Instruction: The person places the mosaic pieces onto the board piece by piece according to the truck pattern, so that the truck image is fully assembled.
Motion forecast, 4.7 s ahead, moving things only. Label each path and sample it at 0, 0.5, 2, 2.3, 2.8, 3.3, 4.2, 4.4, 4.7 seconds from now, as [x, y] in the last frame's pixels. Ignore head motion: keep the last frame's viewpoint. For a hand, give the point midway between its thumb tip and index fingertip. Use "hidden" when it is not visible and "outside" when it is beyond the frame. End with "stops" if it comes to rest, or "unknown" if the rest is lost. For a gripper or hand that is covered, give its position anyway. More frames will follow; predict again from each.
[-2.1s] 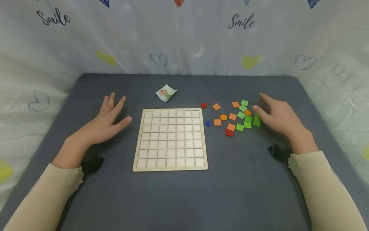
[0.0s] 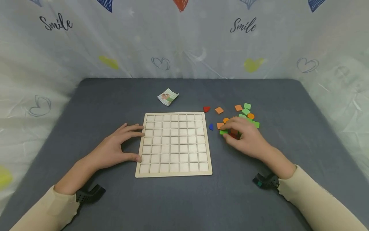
green square tile: [224, 132] [203, 137] stops
green square tile: [243, 131] [243, 131] [243, 131] [243, 131] [243, 131] [243, 131] [233, 132] [226, 136] [214, 141]
right hand: [221, 134] [201, 140] [208, 140] [218, 137] [238, 131] [241, 131] [232, 133] [225, 138] [213, 143]

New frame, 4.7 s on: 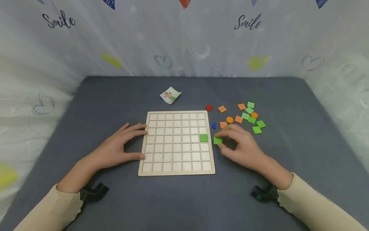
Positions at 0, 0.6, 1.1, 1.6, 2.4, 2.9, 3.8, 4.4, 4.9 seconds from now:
green square tile: [217, 140] [206, 146] stops
green square tile: [261, 124] [261, 124] [261, 124] [261, 124] [261, 124] [261, 123] [260, 123] [260, 122] [250, 123]
right hand: [217, 142] [205, 147] [203, 148] [204, 149] [214, 141] [246, 122] [260, 123] [260, 122] [250, 124]

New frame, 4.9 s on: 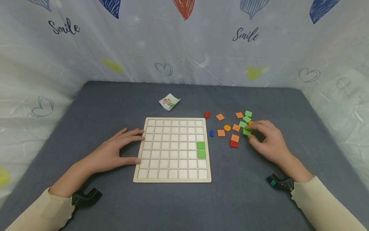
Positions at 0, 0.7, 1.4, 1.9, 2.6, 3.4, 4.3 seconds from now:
green square tile: [247, 132] [226, 138] [197, 146] [192, 146] stops
right hand: [247, 133] [226, 139] [196, 146] [191, 146] [191, 146] [191, 146] [222, 135]

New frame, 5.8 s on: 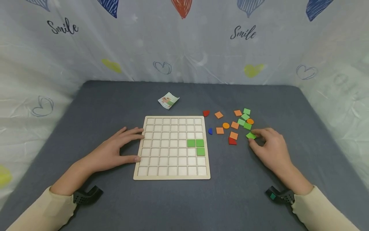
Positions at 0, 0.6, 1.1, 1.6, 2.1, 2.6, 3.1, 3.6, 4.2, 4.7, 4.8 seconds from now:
green square tile: [251, 136] [248, 135] [236, 139] [217, 146] [199, 151] [191, 151] stops
right hand: [250, 136] [247, 136] [235, 140] [215, 147] [198, 152] [189, 151] [190, 152] [191, 151] [206, 141] [236, 127] [241, 126]

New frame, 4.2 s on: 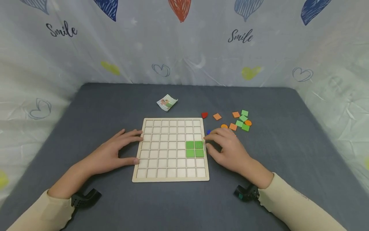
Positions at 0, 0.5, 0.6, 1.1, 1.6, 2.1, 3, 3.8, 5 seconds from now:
green square tile: [246, 128] [246, 128] [246, 128] [245, 128] [245, 128] [241, 128] [210, 143] [185, 145] [181, 145]
right hand: [205, 143] [235, 129] [239, 128] [243, 128] [244, 129] [239, 129] [209, 144] [182, 147] [181, 144]

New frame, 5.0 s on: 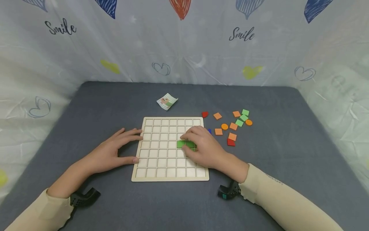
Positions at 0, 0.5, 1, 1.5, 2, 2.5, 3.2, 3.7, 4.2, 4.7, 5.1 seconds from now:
light green square tile: [239, 123] [239, 123] [239, 123] [239, 123] [239, 123] [239, 123] [239, 123] [232, 125] [214, 135] [194, 146] [186, 151]
right hand: [180, 143] [194, 134] [211, 131] [229, 126] [237, 123] [238, 123] [239, 123] [231, 126] [213, 136] [193, 147] [184, 151]

